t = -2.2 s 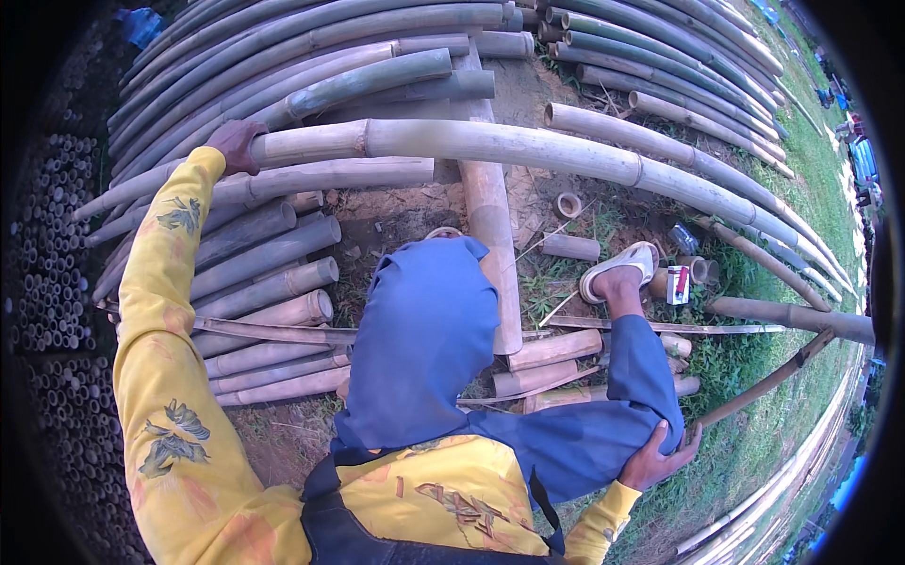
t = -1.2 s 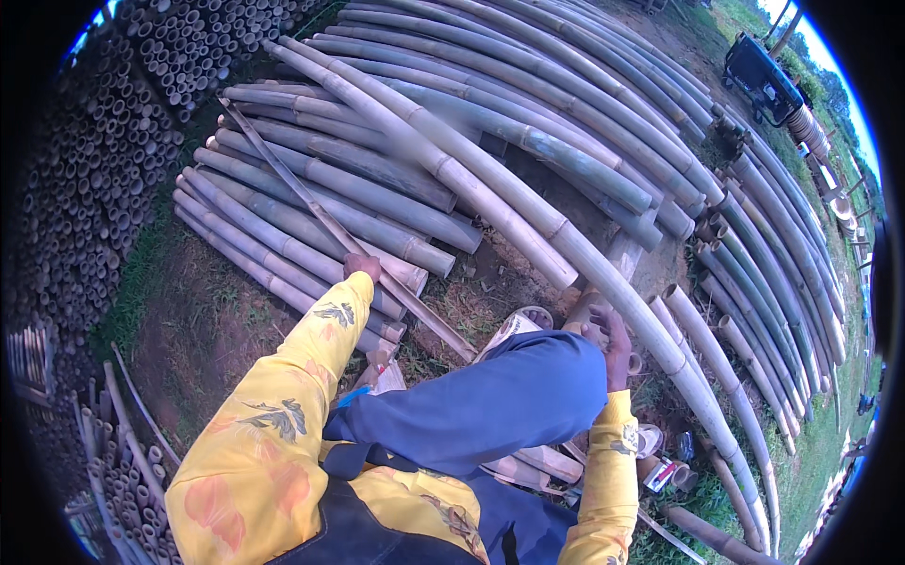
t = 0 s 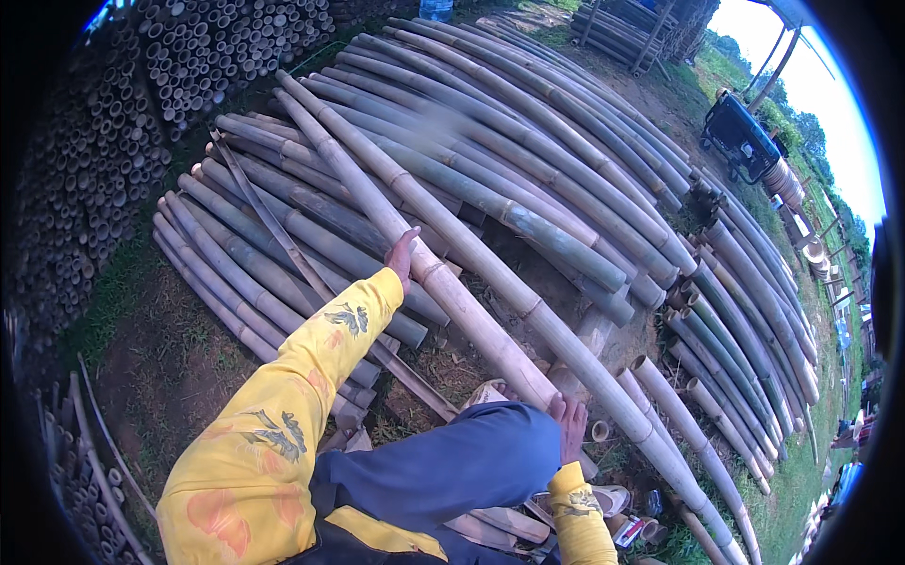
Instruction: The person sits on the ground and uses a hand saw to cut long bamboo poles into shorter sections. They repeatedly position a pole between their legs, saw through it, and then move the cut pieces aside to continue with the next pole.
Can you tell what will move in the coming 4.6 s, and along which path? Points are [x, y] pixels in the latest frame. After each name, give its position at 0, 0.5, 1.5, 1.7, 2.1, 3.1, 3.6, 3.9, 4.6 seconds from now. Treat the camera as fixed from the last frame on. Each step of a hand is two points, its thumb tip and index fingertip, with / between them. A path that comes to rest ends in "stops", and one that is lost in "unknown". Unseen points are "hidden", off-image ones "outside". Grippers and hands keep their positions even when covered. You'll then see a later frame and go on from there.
pinkish cut bamboo section: [421, 264] [479, 239] hidden hidden hidden hidden hidden hidden hidden
thin split bamboo strip: [308, 275] [308, 275] [321, 297] [335, 286] [386, 255] [426, 204] [432, 194] [448, 212] [469, 229]
left hand: [416, 226]/[412, 239] [487, 237]/[487, 243] [322, 282]/[298, 289] [322, 258]/[315, 272] [371, 226]/[368, 233] [430, 185]/[428, 189] [422, 168]/[429, 176] [450, 195]/[430, 174] [471, 287]/[493, 265]
right hand: [548, 415]/[558, 395] [571, 468]/[598, 442] [567, 386]/[589, 360] [494, 385]/[507, 357] [536, 366]/[543, 339] [554, 364]/[563, 334] [548, 338]/[553, 309] [551, 339]/[559, 319] [568, 384]/[590, 355]

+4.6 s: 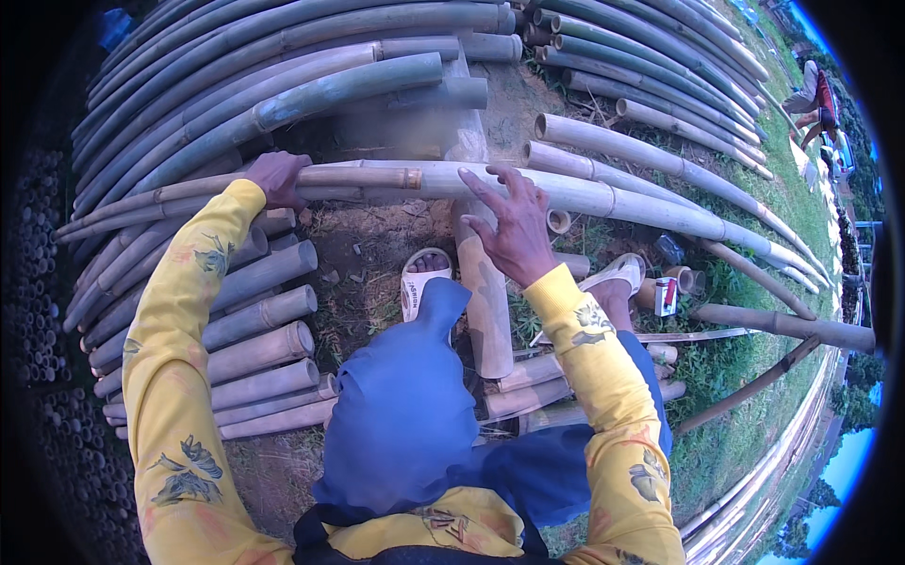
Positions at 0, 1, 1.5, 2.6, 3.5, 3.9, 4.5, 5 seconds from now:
thin split bamboo strip: [233, 182] [382, 160] [343, 165] [316, 175] [315, 173] [322, 173] [332, 173] [252, 195]
hand saw: hidden [586, 440] [618, 425] [605, 318] [536, 316] [532, 331] [544, 305] [542, 208]
left hand: [302, 210]/[305, 168] [394, 166]/[390, 137] [405, 163]/[385, 147] [406, 194]/[400, 160] [404, 198]/[400, 159] [406, 202]/[396, 165] [411, 199]/[402, 163] [414, 182]/[394, 162]
right hand: [471, 219]/[465, 173] [536, 461]/[548, 465] [526, 437]/[538, 437] [581, 405]/[591, 405] [520, 381]/[528, 374] [516, 412]/[529, 384] [529, 372]/[536, 374] [540, 286]/[548, 291]

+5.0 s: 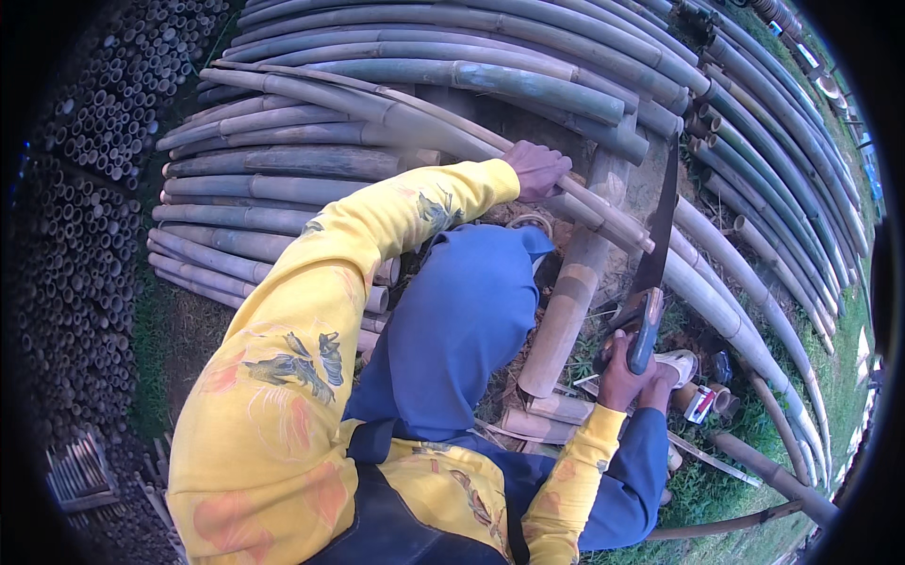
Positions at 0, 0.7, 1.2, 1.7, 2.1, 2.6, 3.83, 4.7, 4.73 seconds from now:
long pale bamboo pole: [587, 216] [587, 216] [627, 235] [637, 240] [632, 238] [633, 241] [599, 215] [640, 250] [640, 251]
thin split bamboo strip: [460, 123] [394, 187] [325, 184] [325, 184] [325, 184] [325, 184] [397, 219] [327, 226] [327, 226]
hand saw: [652, 268] [652, 270] [643, 284] [643, 291] [611, 353] [608, 358] [619, 322] [618, 336] [619, 337]
left hand: [562, 196]/[553, 171] [484, 230]/[473, 221] [543, 210]/[545, 175] [544, 203]/[546, 173] [541, 204]/[542, 173] [542, 201]/[543, 171] [475, 269]/[483, 258] [515, 197]/[529, 167] [514, 196]/[529, 167]
right hand: [620, 331]/[624, 338] [615, 328]/[618, 336] [606, 330]/[610, 341] [603, 344]/[605, 349] [569, 413]/[577, 409] [558, 431]/[574, 418] [570, 386]/[572, 398] [572, 393]/[581, 394] [575, 396]/[582, 399]

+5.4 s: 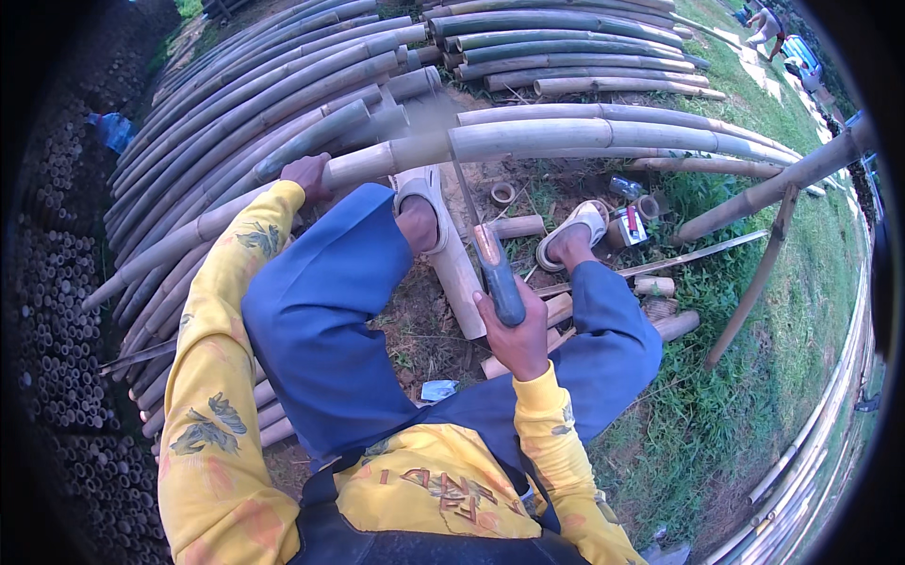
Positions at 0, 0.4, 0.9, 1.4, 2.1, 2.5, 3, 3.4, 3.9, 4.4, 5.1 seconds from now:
long pale bamboo pole: [467, 143] [466, 159] [466, 159] [451, 165] [441, 175] [446, 167] [442, 173] [451, 168] [464, 167] stops
hand saw: [477, 223] [468, 235] [475, 244] [486, 230] [494, 263] [497, 270] [498, 278] [489, 251] [489, 271] [496, 287] [473, 214]
left hand: [329, 197]/[325, 169] [344, 209]/[338, 184] [342, 208]/[333, 186] [366, 205]/[348, 187] [357, 205]/[346, 190] [357, 208]/[345, 191] [350, 208]/[341, 193] [353, 210]/[342, 192] [349, 210]/[337, 194] [349, 208]/[338, 193] [348, 201]/[341, 189]
right hand: [477, 297]/[490, 292] [462, 301]/[472, 290] [483, 324]/[491, 310] [500, 314]/[508, 312] [512, 336]/[514, 343] [509, 350]/[517, 355] [510, 351]/[518, 362] [499, 332]/[506, 332] [497, 345]/[502, 335] [504, 370]/[508, 354] [486, 284]/[492, 281]

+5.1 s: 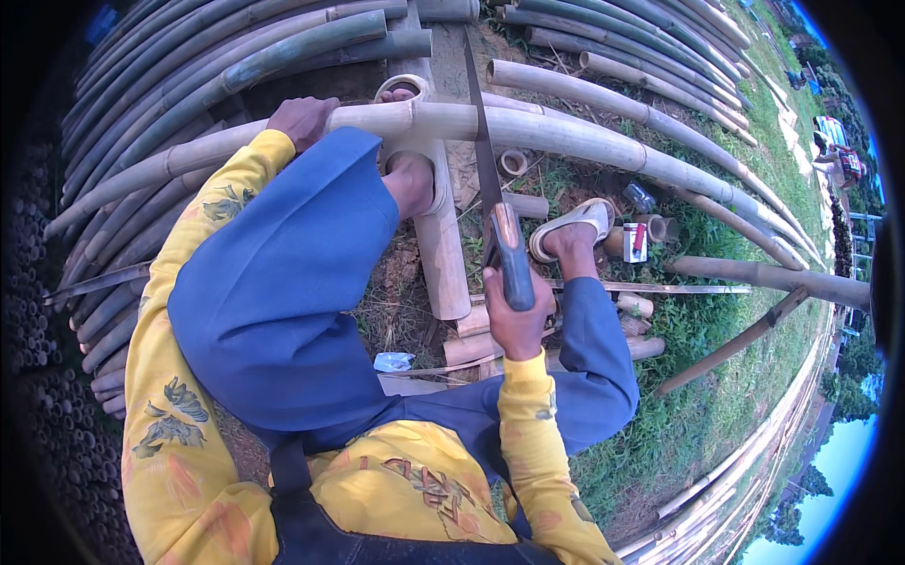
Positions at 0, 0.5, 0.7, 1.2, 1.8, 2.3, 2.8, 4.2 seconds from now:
hand saw: [492, 195] [495, 198] [485, 204] [491, 180] [488, 277] [488, 284] [493, 298] [490, 278]
right hand: [487, 284]/[493, 281] [493, 290]/[498, 287] [477, 290]/[488, 284] [477, 268]/[486, 266] [481, 358]/[490, 343] [474, 365]/[483, 343] [477, 360]/[485, 338] [480, 352]/[487, 338]

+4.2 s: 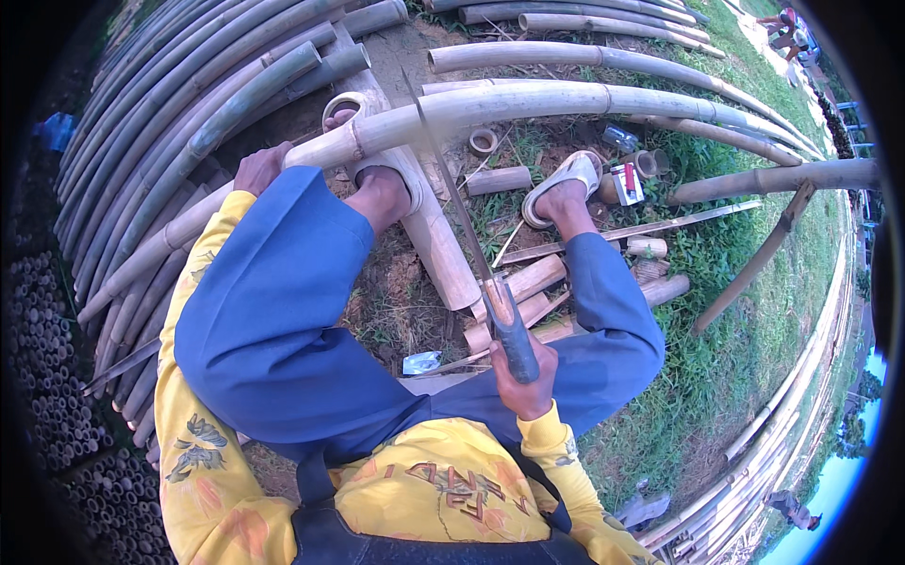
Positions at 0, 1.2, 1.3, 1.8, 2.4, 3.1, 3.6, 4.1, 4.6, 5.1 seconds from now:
long pale bamboo pole: [445, 110] [593, 105] [593, 105] [593, 105] [593, 105] [593, 105] [593, 105] [603, 89] [649, 92] [505, 84]
hand saw: [481, 261] [661, 426] [643, 392] [647, 354] hidden hidden hidden hidden hidden hidden
pale cut bamboo section: hidden [264, 149] [243, 155] [239, 181] [227, 250] [198, 205] hidden hidden hidden hidden
left hand: [297, 170]/[290, 160] [277, 159]/[265, 135] [270, 166]/[259, 140] [247, 204]/[253, 168] [329, 222]/[308, 181] [210, 196]/[227, 188] [228, 120]/[217, 98] [482, 123]/[474, 90] [475, 119]/[474, 89] [144, 254]/[144, 210]
right hand: [490, 336]/[494, 321] [633, 455]/[644, 452] [599, 430]/[614, 426] [609, 396]/[614, 388] [466, 204]/[443, 157] [493, 219]/[489, 173] [397, 2]/outside [608, 237]/[631, 205] [595, 249]/[621, 215] [585, 242]/[603, 210]

